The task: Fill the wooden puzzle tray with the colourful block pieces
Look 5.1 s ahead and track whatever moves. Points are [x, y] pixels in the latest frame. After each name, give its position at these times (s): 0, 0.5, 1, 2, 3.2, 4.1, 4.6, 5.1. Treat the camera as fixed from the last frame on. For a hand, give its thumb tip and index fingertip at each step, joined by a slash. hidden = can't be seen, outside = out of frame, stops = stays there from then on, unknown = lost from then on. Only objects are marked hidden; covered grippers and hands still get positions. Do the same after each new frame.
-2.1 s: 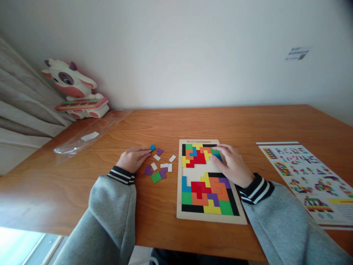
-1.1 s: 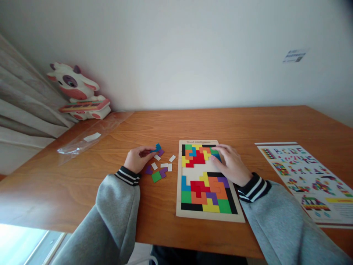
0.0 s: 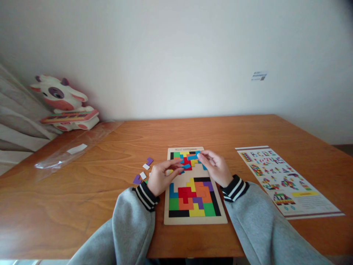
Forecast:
blue block piece: [185, 166] [174, 161] [175, 165] [170, 160] [173, 163] [174, 162] [174, 175] [175, 182]
blue block piece: [194, 156] [205, 149] [205, 150] [207, 150] [210, 152] [203, 151] stops
left hand: [182, 170]/[182, 159] [171, 164]/[175, 161] [171, 167]/[173, 164] [168, 162]/[168, 161] [171, 167]/[171, 162] [171, 166]/[170, 158] [174, 169]/[173, 167] [176, 175]/[175, 174]
right hand: [199, 155]/[196, 156] [207, 151]/[210, 152] [206, 152]/[209, 147] [202, 166]/[201, 147] [203, 156]/[209, 147] [203, 157]/[202, 150] stops

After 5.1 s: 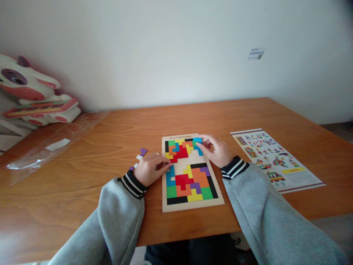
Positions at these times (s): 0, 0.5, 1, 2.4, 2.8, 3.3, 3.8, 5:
blue block piece: [197, 141] [198, 141] [198, 140] [179, 141] [174, 154] [175, 159] [176, 165] [173, 167]
left hand: [172, 164]/[171, 164] [169, 170]/[177, 166] [166, 162]/[172, 156] [163, 157]/[166, 148] [171, 163]/[173, 156] [168, 162]/[171, 160] [167, 169]/[177, 164] [158, 165]/[168, 158]
right hand: [198, 145]/[196, 138] [198, 145]/[196, 138] [200, 144]/[196, 138] [179, 147]/[177, 140] [174, 160]/[175, 158] [176, 168]/[171, 158] [177, 165]/[176, 162] [180, 155]/[175, 154]

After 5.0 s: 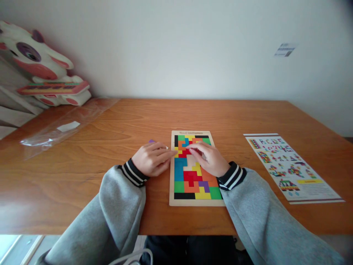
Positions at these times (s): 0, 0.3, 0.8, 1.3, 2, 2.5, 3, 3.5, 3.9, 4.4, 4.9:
purple block piece: [152, 141] [152, 141] [152, 145] [155, 147] [159, 148] [160, 148] [158, 150] [185, 159] [189, 161] [187, 167] [187, 168]
left hand: [168, 158]/[179, 153] [151, 154]/[155, 143] [150, 149]/[155, 142] [157, 150]/[160, 145] [158, 149]/[160, 145] [160, 150]/[163, 143] [164, 152]/[164, 147] [183, 163]/[185, 160] [184, 166]/[189, 159] [183, 167]/[187, 164] [183, 167]/[186, 164]
right hand: [191, 151]/[186, 149] [197, 145]/[189, 141] [198, 145]/[194, 138] [198, 145]/[194, 138] [198, 145]/[194, 139] [197, 145]/[194, 139] [197, 145]/[193, 140] [185, 156]/[182, 157] [189, 157]/[187, 154] [185, 166]/[190, 165] [184, 166]/[190, 163]

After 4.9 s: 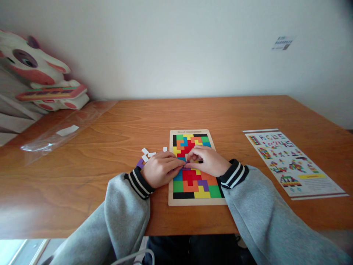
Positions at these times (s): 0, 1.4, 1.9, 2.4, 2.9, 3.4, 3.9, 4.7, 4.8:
green square block: hidden [149, 171] [154, 167] [187, 151] [205, 161] [210, 152] [210, 144] [215, 141] [215, 141]
left hand: [182, 166]/[185, 164] [148, 176]/[153, 166] [147, 173]/[155, 168] [171, 164]/[180, 159] [193, 172]/[202, 169] [188, 163]/[195, 159] [182, 151]/[184, 150] [179, 149]/[182, 143] [179, 148]/[182, 143]
right hand: [183, 166]/[189, 162] [218, 126]/[216, 126] [225, 124]/[224, 125] [223, 137]/[220, 137] [206, 169]/[203, 163] [212, 165]/[206, 163] [209, 155]/[205, 153] [214, 161]/[207, 151] [216, 162]/[209, 153]

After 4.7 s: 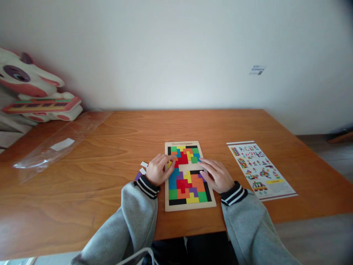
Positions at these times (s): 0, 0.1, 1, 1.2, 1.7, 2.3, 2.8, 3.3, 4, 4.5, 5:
purple block piece: [155, 177] [155, 177] [155, 177] [156, 178] [155, 181] [167, 194] [191, 186] [188, 181] stops
small white rectangular tile: [160, 171] [160, 171] [160, 171] [160, 171] [160, 171] [160, 171] [160, 171] [160, 171] [160, 171] [161, 178] [162, 178]
left hand: [173, 163]/[176, 158] [173, 163]/[176, 158] [150, 182]/[153, 173] [156, 182]/[157, 173] [155, 185]/[156, 176] [167, 196]/[170, 190] [189, 186]/[190, 184] [181, 191]/[183, 189] [162, 183]/[163, 173] [162, 181]/[163, 170] [163, 182]/[164, 176]
right hand: [202, 173]/[197, 164] [204, 174]/[199, 166] [204, 182]/[204, 168] [205, 182]/[204, 167] [204, 184]/[203, 168] [211, 200]/[209, 182] [194, 189]/[190, 181] [191, 179]/[188, 179] [194, 181]/[188, 178] [204, 180]/[201, 172] [205, 183]/[200, 178]

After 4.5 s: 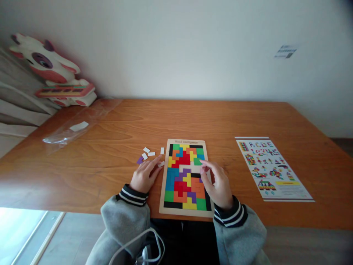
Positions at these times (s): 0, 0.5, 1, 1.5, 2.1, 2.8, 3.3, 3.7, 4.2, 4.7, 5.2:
purple block piece: [140, 160] [140, 160] [140, 161] [182, 169] [183, 168] [182, 169] [182, 169] [182, 169] [182, 169] [182, 169] hidden
small white rectangular tile: [145, 156] [145, 156] [145, 156] [145, 156] [145, 156] [147, 160] [173, 170] [189, 167] [189, 166] [185, 165] [185, 165]
left hand: [161, 167]/[163, 156] [162, 167]/[164, 162] [143, 163]/[140, 155] [184, 172]/[185, 168] [180, 175]/[184, 170] [150, 160]/[150, 155] [173, 173]/[177, 166] [191, 169]/[191, 165] [175, 167]/[177, 164] [175, 175]/[179, 172] [181, 178]/[185, 172]
right hand: [203, 170]/[201, 162] [203, 173]/[199, 168] [202, 174]/[199, 169] [203, 173]/[199, 168] [204, 172]/[200, 166] [207, 169]/[206, 164] [211, 168]/[210, 163] [210, 169]/[207, 165] [207, 171]/[203, 167] [186, 168]/[189, 164] [185, 168]/[189, 167]

